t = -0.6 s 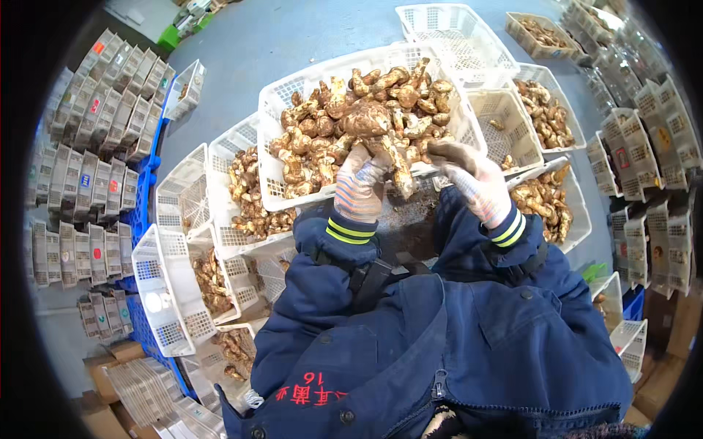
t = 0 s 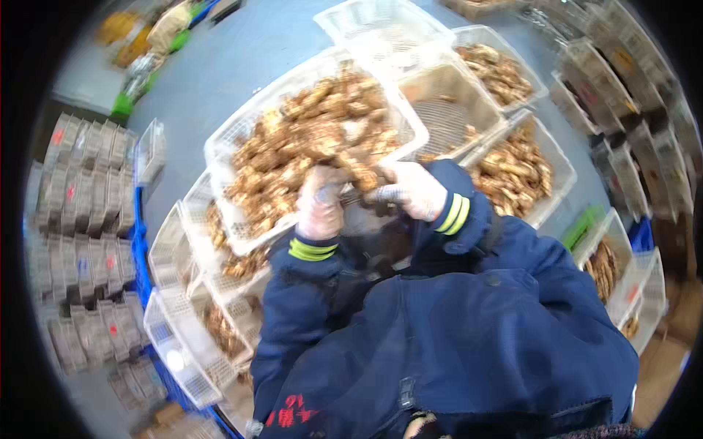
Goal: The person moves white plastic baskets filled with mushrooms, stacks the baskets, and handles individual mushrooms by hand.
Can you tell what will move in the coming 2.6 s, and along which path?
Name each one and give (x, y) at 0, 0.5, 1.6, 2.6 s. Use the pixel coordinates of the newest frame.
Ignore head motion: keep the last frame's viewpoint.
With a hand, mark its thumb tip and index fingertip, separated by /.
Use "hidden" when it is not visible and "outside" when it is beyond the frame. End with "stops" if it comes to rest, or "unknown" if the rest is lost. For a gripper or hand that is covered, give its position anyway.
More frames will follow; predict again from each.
large brown-capped mushroom with thick stem: (348, 160) (537, 181) hidden hidden
left hand: (335, 184)/(341, 173) (297, 164)/(280, 153) (293, 191)/(281, 181) (336, 202)/(331, 180)
right hand: (371, 198)/(364, 187) (541, 191)/(537, 192) (369, 95)/(352, 72) (355, 165)/(345, 159)

